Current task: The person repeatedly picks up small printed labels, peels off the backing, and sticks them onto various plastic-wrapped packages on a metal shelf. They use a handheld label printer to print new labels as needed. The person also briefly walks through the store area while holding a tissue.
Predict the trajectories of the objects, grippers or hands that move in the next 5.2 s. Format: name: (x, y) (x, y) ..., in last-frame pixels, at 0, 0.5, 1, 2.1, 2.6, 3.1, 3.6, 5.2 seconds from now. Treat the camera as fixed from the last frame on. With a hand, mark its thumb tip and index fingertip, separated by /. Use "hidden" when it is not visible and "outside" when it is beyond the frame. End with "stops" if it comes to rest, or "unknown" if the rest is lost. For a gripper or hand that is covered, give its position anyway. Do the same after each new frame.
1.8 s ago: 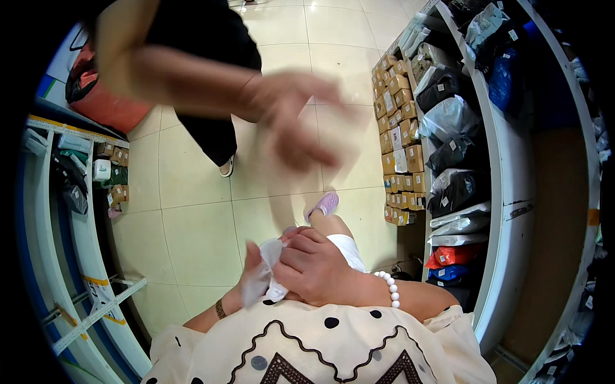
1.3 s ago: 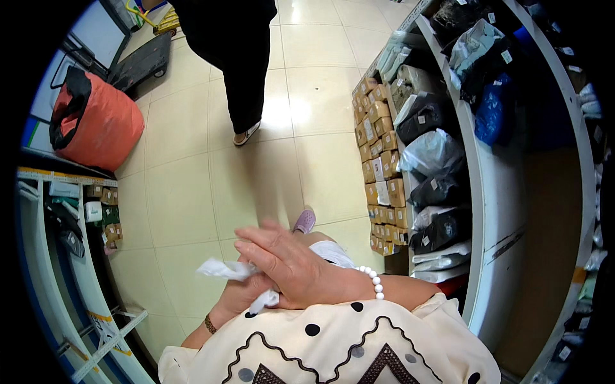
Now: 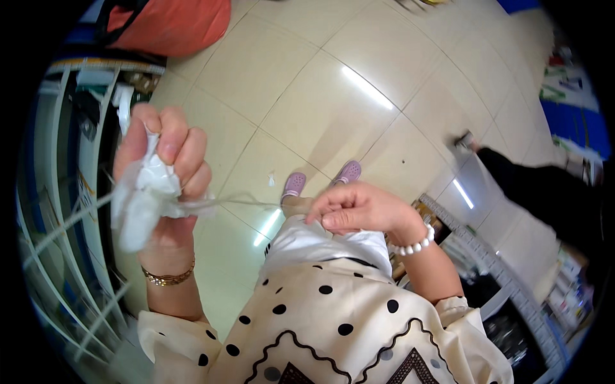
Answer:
crumpled white tissue: (146, 192) (262, 237) (277, 226) (262, 234) (275, 220) (328, 146) (455, 29) (593, 197)
small white paper scrap: (272, 179) (272, 179) (272, 179) (303, 177) (277, 204) hidden hidden hidden
left hand: (134, 121)/(146, 136) (248, 225)/(251, 228) (274, 220)/(275, 221) (258, 227)/(261, 229) (272, 212)/(273, 208) (325, 139)/(329, 136) (460, 18)/(460, 29) (594, 199)/(593, 200)
right hand: (320, 225)/(306, 222) (323, 172)/(322, 172) (278, 191)/(276, 190) (308, 181)/(307, 174) (286, 213)/(283, 209) (340, 147)/(330, 135) (491, 134)/(489, 128) (514, 226)/(511, 226)

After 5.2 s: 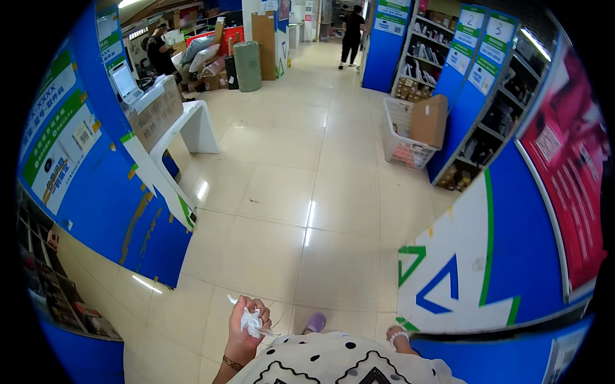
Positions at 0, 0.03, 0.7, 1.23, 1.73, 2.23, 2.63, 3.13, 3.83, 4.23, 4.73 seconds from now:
crumpled white tissue: (251, 322) (252, 302) (274, 114) (301, 74) (294, 53) (312, 44) (310, 40) (324, 31) (325, 30) (333, 26) (334, 25)
left hand: (239, 290)/(250, 305) (240, 273)/(251, 289) (269, 105)/(274, 110) (298, 70)/(302, 72) (292, 51)/(294, 52) (310, 42)/(312, 43) (309, 39)/(310, 39) (324, 30)/(325, 31) (325, 30)/(325, 29) (334, 25)/(334, 25) (333, 25)/(334, 24)
right hand: (377, 329)/(378, 328) (372, 313)/(372, 311) (341, 191)/(341, 192) (335, 131)/(335, 133) (335, 109)/(336, 112) (339, 91)/(339, 94) (335, 77)/(335, 78) (342, 69)/(342, 72) (345, 59)/(345, 61) (347, 54)/(348, 56) (350, 52)/(351, 53)

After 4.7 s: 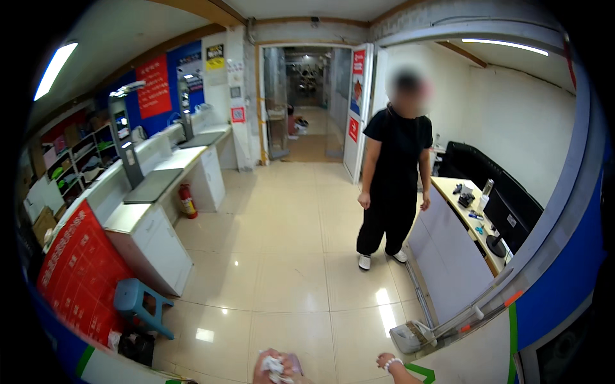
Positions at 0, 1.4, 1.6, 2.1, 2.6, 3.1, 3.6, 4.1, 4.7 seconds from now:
crumpled white tissue: (276, 368) (278, 153) (289, 136) (292, 125) (292, 114) (301, 108) (295, 106) (303, 101) (302, 100)
left hand: (269, 349)/(272, 359) (277, 150)/(278, 149) (289, 134)/(289, 134) (290, 123)/(292, 123) (291, 113)/(292, 112) (299, 107)/(300, 107) (293, 105)/(295, 105) (302, 100)/(303, 100) (302, 100)/(303, 100)
right hand: (375, 360)/(376, 359) (328, 198)/(329, 201) (334, 191)/(335, 193) (333, 164)/(334, 166) (333, 151)/(332, 152) (331, 138)/(331, 139) (326, 133)/(326, 135) (325, 129)/(325, 131) (321, 120)/(321, 121)

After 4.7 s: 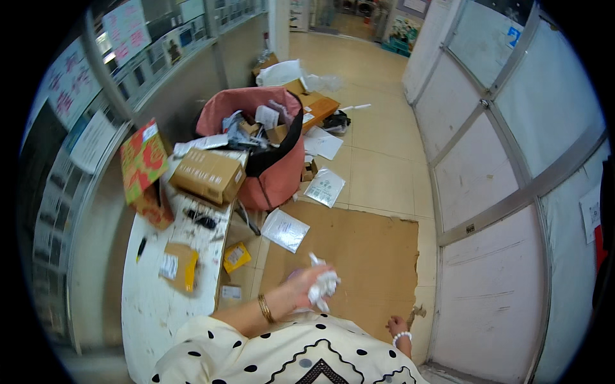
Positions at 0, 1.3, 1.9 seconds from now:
left hand: (326, 261)/(330, 270) (341, 348)/(339, 342) outside/(362, 382)
right hand: (390, 322)/(389, 319) outside outside

